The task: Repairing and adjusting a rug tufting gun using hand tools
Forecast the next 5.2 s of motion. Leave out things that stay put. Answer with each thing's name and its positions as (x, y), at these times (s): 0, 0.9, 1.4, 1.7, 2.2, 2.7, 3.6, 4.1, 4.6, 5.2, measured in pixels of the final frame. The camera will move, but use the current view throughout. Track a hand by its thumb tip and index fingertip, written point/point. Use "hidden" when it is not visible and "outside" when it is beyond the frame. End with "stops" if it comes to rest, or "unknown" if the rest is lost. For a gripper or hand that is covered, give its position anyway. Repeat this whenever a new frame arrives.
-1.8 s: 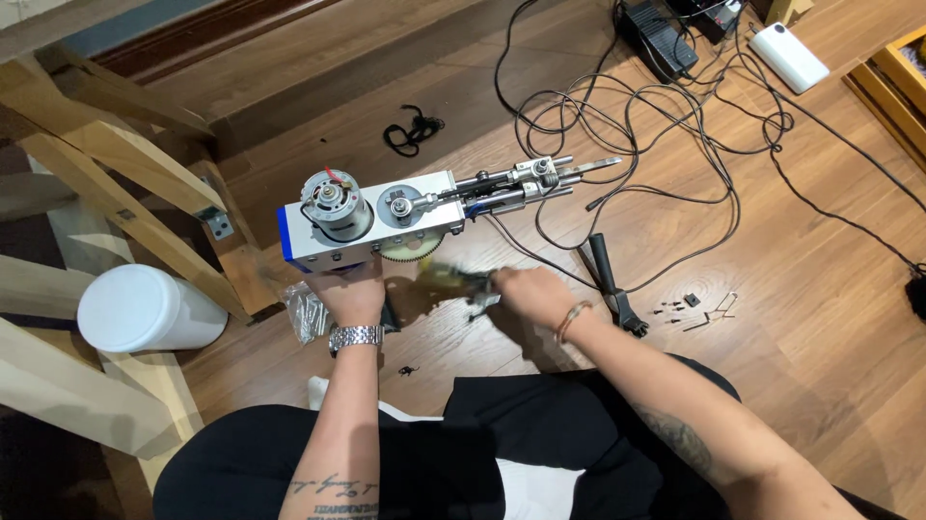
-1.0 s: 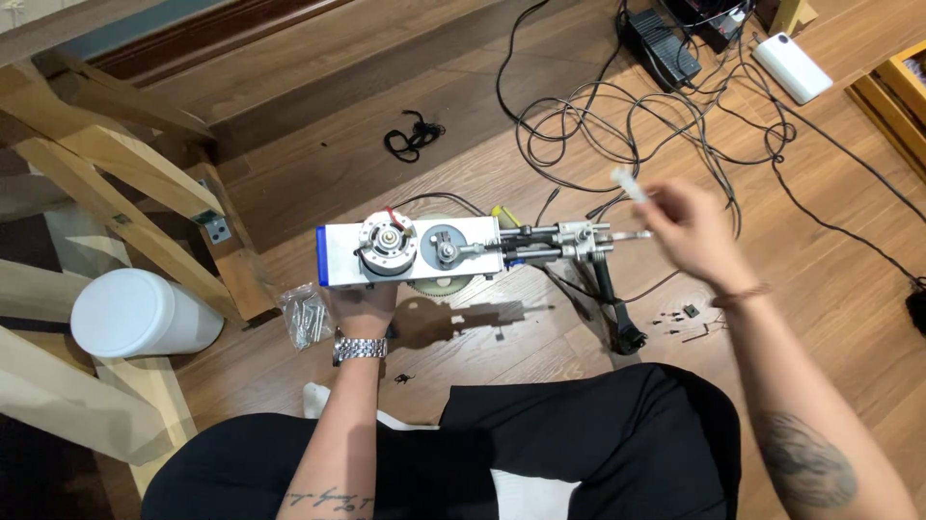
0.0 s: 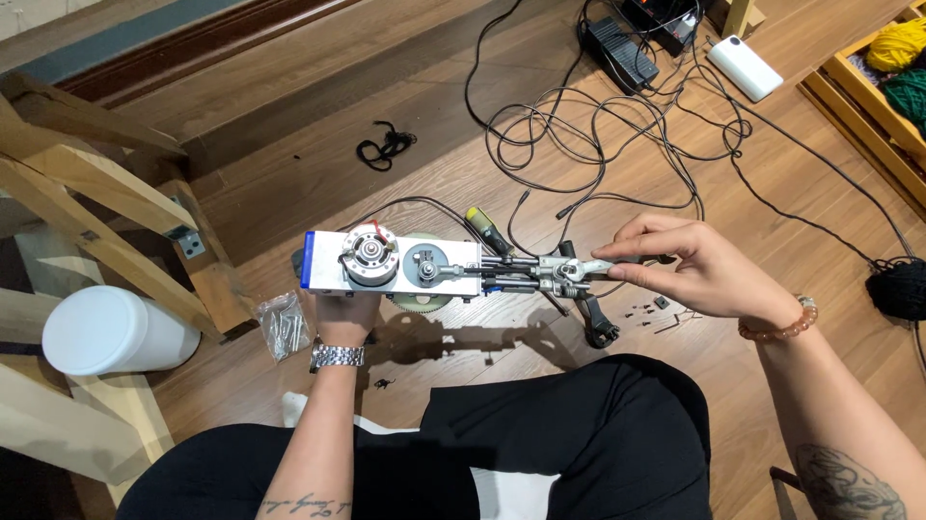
rug tufting gun with blue handle: (424, 267) (433, 272) (446, 296) (443, 291) (431, 274) (420, 263) (429, 271) (443, 285) (443, 274) (438, 269)
small silver open-ended wrench: (608, 264) (606, 279) (564, 284) (562, 270) (645, 247) (605, 274) (607, 278) (580, 243) (598, 273) (606, 272)
metal slider block with needle: (557, 274) (558, 298) (569, 346) (569, 343) (558, 309) (551, 266) (557, 289) (565, 318) (558, 293) (556, 285)
left hand: (365, 243)/(365, 238) (389, 257)/(375, 254) (403, 275)/(393, 269) (402, 264)/(391, 262) (398, 272)/(385, 245) (399, 258)/(385, 237) (393, 276)/(376, 261) (401, 280)/(379, 269) (396, 266)/(368, 255) (390, 264)/(366, 258)
right hand: (616, 278)/(590, 258) (599, 294)/(577, 287) (583, 311)/(566, 326) (585, 294)/(583, 301) (644, 251)/(639, 228) (602, 287)/(586, 267) (596, 293)/(578, 284) (592, 259)/(584, 267) (569, 294)/(570, 286) (578, 288)/(575, 283)

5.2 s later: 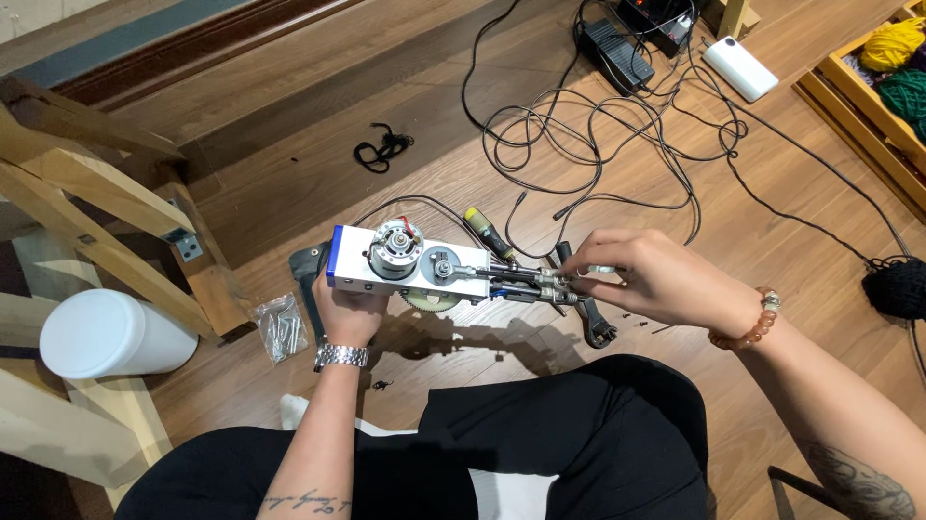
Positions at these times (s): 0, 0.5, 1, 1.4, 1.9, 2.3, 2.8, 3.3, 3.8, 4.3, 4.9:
small silver open-ended wrench: (603, 270) (599, 262) (601, 256) (599, 250) (596, 250) (594, 242) (594, 243) (594, 247) (594, 248) (664, 217) (639, 292)
metal slider block with needle: (554, 285) (552, 279) (553, 274) (550, 272) (551, 271) (548, 266) (547, 266) (549, 269) (550, 269) (553, 266) hidden
small metal nut: hidden hidden (559, 267) (557, 264) (559, 262) (558, 257) (555, 259) (557, 261) (557, 259) (620, 228) (623, 298)
right hand: (576, 286)/(572, 282) (573, 281)/(565, 277) (571, 278)/(559, 266) (566, 270)/(562, 265) (568, 270)/(552, 262) (566, 267)/(555, 248) (565, 263)/(555, 259) (565, 267)/(552, 261) (572, 266)/(551, 246) (626, 239)/(616, 226) (630, 301)/(628, 296)

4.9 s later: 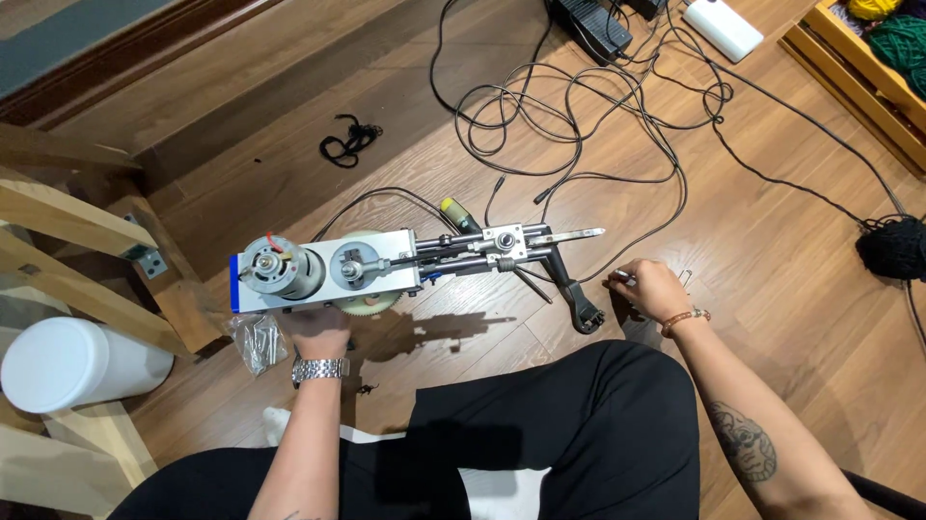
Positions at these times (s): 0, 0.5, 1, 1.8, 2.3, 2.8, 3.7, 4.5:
rug tufting gun with blue handle: hidden hidden hidden (405, 266) (397, 259) (407, 259) (427, 268) (428, 268)
small silver open-ended wrench: (624, 276) (624, 240) (569, 257) (572, 185) (568, 239) (572, 237) (562, 241) (562, 245)
metal slider block with needle: hidden hidden hidden (545, 255) (522, 228) (523, 231) (521, 241) (517, 240)
small metal washer: hidden hidden hidden (550, 250) (521, 228) (526, 230) (527, 236) (524, 238)
right hand: (614, 286)/(613, 281) (558, 255)/(552, 226) (560, 271)/(542, 252) (535, 207)/(514, 194) (522, 250)/(523, 226) (539, 242)/(533, 223) (527, 244)/(531, 236) (519, 249)/(527, 229)

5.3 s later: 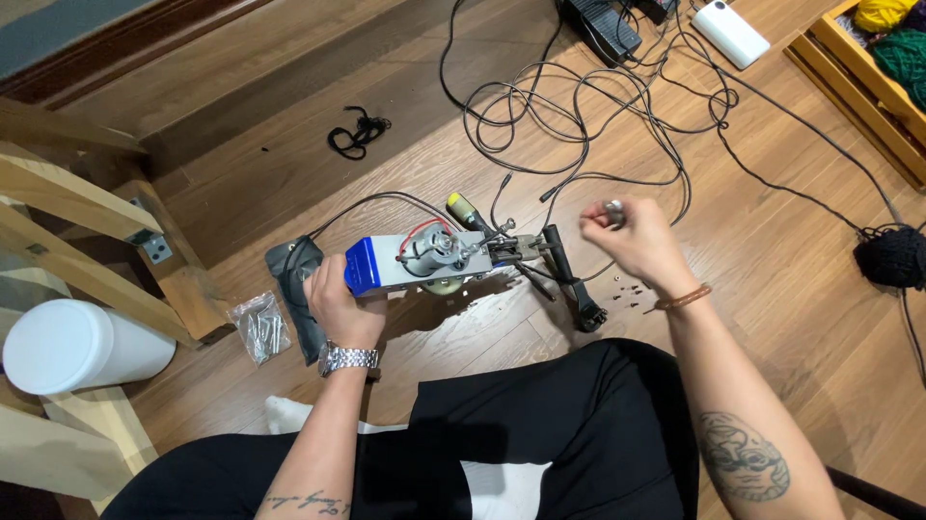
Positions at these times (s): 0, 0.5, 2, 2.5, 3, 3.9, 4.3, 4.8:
rug tufting gun with blue handle: (449, 259) (425, 248) (412, 240) (415, 239) (407, 234) (417, 233) (416, 232) (423, 246)
small silver open-ended wrench: (613, 212) (658, 247) (613, 222) (618, 218) (617, 214) (620, 209) (612, 212) hidden
metal slider block with needle: (528, 247) (540, 232) (578, 231) (586, 238) (584, 237) (595, 240) (586, 240) (584, 257)
small metal washer: (584, 218) (638, 261) hidden hidden hidden hidden hidden hidden
left hand: (367, 276)/(356, 281) (367, 267)/(347, 254) (375, 259)/(357, 240) (377, 278)/(358, 250) (380, 280)/(368, 270) (387, 282)/(370, 272) (384, 283)/(369, 277) (395, 282)/(374, 263)
right hand: (578, 228)/(582, 221) (638, 260)/(643, 266) (577, 251)/(563, 222) (590, 262)/(577, 235) (590, 251)/(588, 238) (601, 233)/(619, 250) (583, 252)/(599, 250) (579, 277)/(571, 255)

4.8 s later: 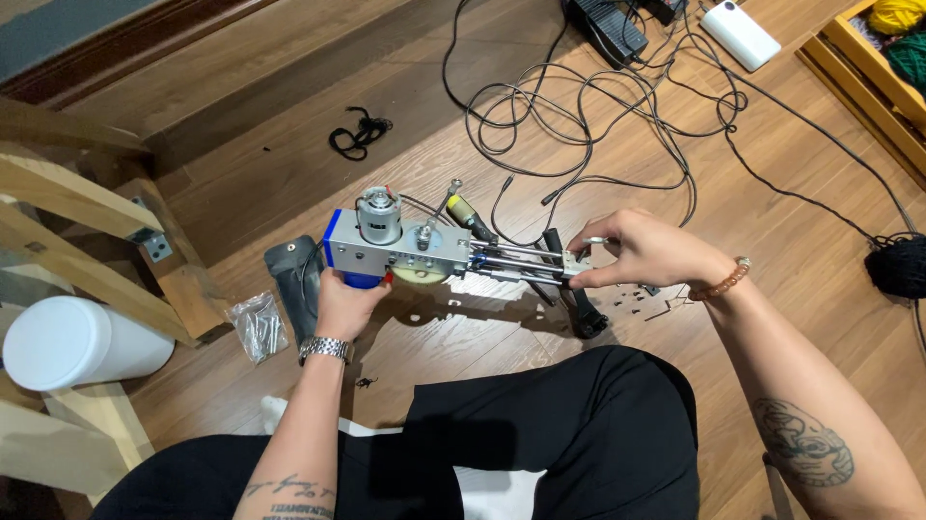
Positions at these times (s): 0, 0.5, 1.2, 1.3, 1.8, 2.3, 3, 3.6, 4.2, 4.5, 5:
rug tufting gun with blue handle: (420, 250) (420, 246) (371, 247) (368, 256) (371, 281) (376, 285) (362, 291) (362, 296) (369, 306) (372, 314) (403, 286)
small silver open-ended wrench: hidden hidden (538, 282) (514, 291) (576, 280) (675, 263) (678, 282) (693, 295) (677, 304) (674, 307) (680, 262)
metal slider block with needle: (576, 266) (587, 255) (527, 288) (503, 297) (469, 300) stops
left hand: (391, 286)/(370, 267) (392, 286)/(373, 260) (372, 267)/(354, 238) (367, 264)/(350, 237) (346, 312)/(339, 293) (343, 300)/(339, 283) (344, 288)/(345, 273) (332, 255)/(338, 238) (320, 275)/(335, 258) (328, 298)/(341, 274) (351, 297)/(359, 262)
right hand: (574, 285)/(567, 262) (586, 276)/(575, 251) (525, 301)/(520, 276) (494, 317)/(499, 292) (471, 324)/(480, 302) (638, 253)/(615, 235) (603, 272)/(611, 261) (609, 288)/(621, 278) (611, 304)/(621, 294) (609, 308)/(619, 295) (657, 257)/(646, 231)

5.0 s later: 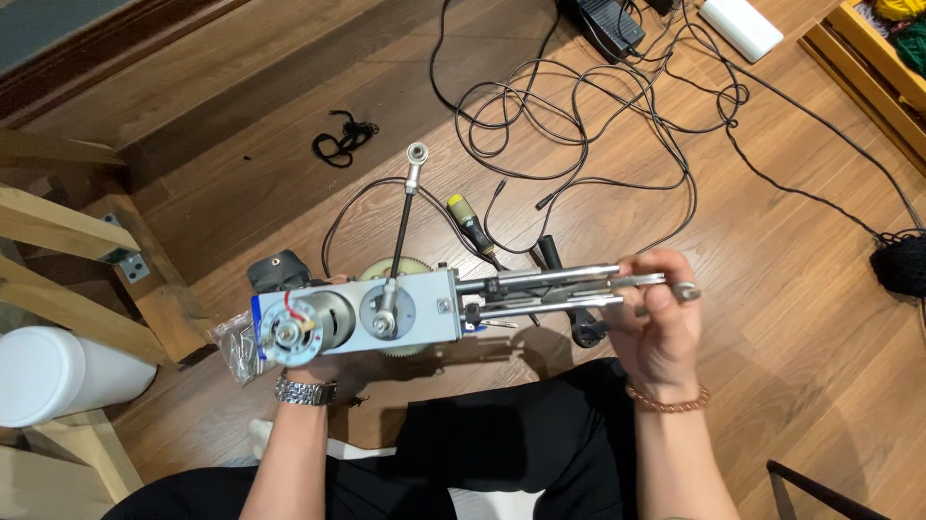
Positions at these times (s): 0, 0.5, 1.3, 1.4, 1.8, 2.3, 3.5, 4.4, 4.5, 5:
rug tufting gun with blue handle: (388, 312) (419, 297) (396, 306) (397, 313) (401, 321) (401, 324) (416, 277) (419, 248) (420, 247) (448, 264)
small silver open-ended wrench: (683, 292) hidden hidden hidden hidden hidden hidden (570, 277) (569, 276) (588, 267)
left hand: (332, 328)/(341, 287) (356, 320)/(356, 295) (339, 329)/(337, 308) (340, 329)/(337, 308) (337, 327)/(333, 308) (337, 322)/(330, 307) (405, 298)/(384, 285) (400, 318)/(387, 332) (403, 314)/(388, 335) (419, 310)/(408, 333)
right hand: (658, 287)/(646, 256) (528, 299)/(529, 247) (513, 317)/(519, 260) (509, 322)/(516, 266) (512, 326)/(516, 268) (513, 330)/(516, 269) (517, 285)/(532, 261) (526, 264)/(521, 252) (528, 262)/(520, 249) (551, 251)/(536, 234)

